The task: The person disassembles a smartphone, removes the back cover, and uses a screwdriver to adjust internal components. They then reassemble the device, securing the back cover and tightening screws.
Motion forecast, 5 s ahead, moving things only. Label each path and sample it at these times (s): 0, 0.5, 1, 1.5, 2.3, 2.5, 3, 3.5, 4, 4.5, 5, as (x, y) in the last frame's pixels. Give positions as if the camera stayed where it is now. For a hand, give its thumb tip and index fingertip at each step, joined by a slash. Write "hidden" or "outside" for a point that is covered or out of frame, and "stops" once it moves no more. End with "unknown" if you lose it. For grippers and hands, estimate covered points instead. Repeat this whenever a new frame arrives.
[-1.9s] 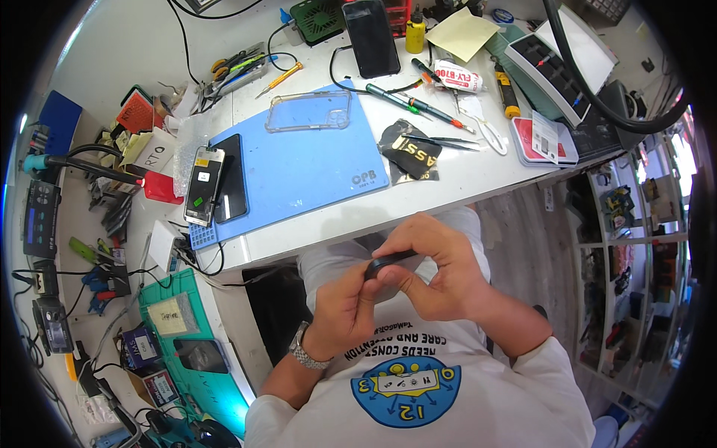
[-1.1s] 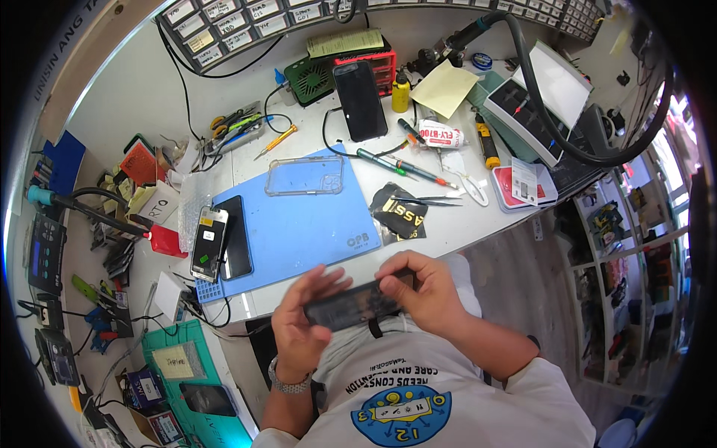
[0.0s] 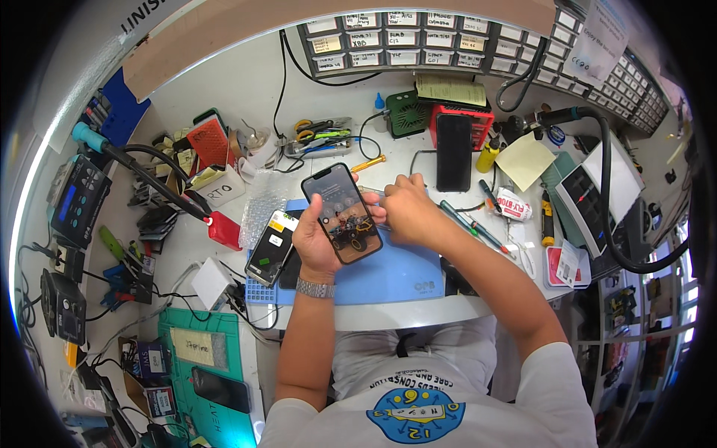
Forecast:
black smartphone: (342, 213) (349, 217) (351, 213) (353, 216) (355, 216) (352, 217) (345, 215) (350, 213) (354, 215) stops
left hand: (309, 196)/(353, 175) (332, 219)/(363, 179) (332, 198)/(352, 186) (346, 203)/(363, 193) (358, 208)/(361, 194) (356, 211)/(358, 194) (347, 206)/(351, 191) (361, 218)/(359, 192) (364, 220)/(363, 191) (367, 220)/(367, 191) (367, 222)/(363, 196)
right hand: (395, 226)/(393, 217) (406, 212)/(405, 210) (402, 230)/(403, 226) (388, 230)/(389, 227) (391, 233)/(393, 229) (383, 235)/(394, 224) (515, 203)/(512, 195) (494, 233)/(492, 229) (453, 213)/(457, 190) (470, 217)/(495, 200) (443, 235)/(486, 229)

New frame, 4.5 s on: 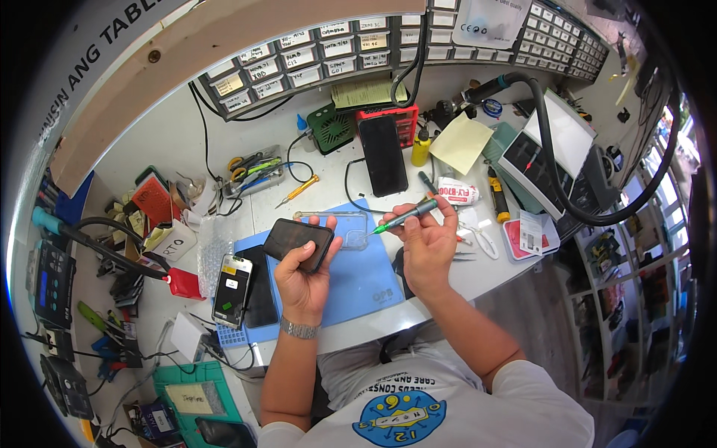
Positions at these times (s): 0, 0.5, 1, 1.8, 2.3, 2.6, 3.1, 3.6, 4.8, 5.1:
precision screwdriver with green collar: (407, 215) (391, 238) (409, 217) (414, 236) stops
precision screwdriver with red collar: (439, 230) (439, 230) (439, 230) (439, 230) (440, 227) (445, 210) (434, 217) (438, 221) (381, 251) (381, 251)
right hand: (409, 218)/(433, 193) (381, 245)/(422, 229) (406, 224)/(409, 203) (455, 238)/(455, 233) (442, 227)/(441, 217) (447, 208)/(447, 191) (438, 219)/(431, 204) (433, 227)/(449, 188) (377, 259)/(392, 249) (376, 259)/(392, 249)

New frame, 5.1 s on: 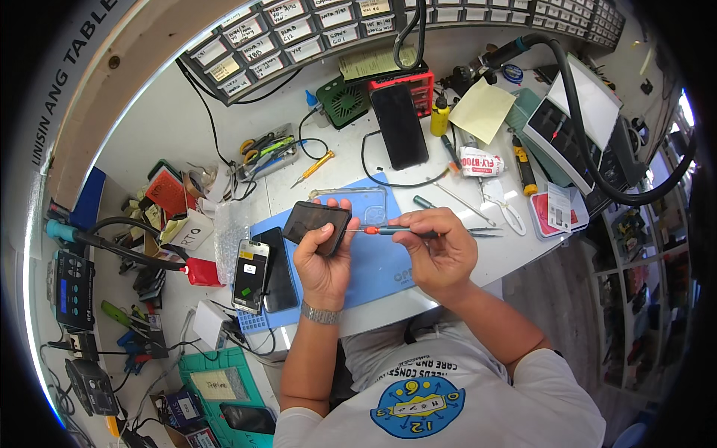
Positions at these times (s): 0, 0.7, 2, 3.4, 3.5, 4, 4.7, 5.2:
precision screwdriver with red collar: (399, 231) (390, 245) (396, 244) (402, 243) stops
right hand: (396, 238)/(412, 227) (396, 259)/(397, 264) (388, 248)/(393, 238) (400, 250)/(395, 245) (397, 247)/(397, 241) stops

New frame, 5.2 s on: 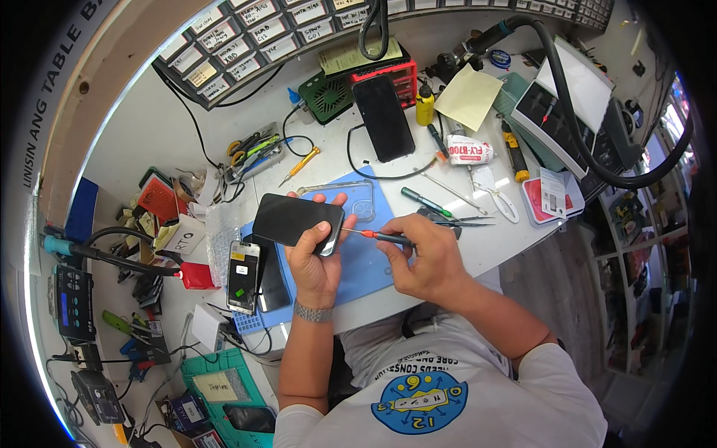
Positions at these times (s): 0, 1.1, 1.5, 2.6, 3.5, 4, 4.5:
black smartphone: (298, 223) (297, 222) (298, 222) (251, 237) (269, 230) (275, 229) (277, 228)
precision screwdriver with red collar: (392, 237) (391, 238) (391, 239) (349, 183) (343, 221) (337, 226) (343, 228)
left hand: (325, 226)/(295, 192) (325, 225)/(296, 192) (326, 226)/(297, 191) (272, 225)/(236, 214) (279, 229)/(263, 204) (288, 228)/(273, 200) (292, 228)/(273, 199)
right hand: (378, 240)/(386, 232) (380, 241)/(384, 234) (375, 246)/(382, 228) (344, 199)/(345, 184) (312, 225)/(313, 224) (308, 232)/(308, 224) (314, 237)/(315, 227)

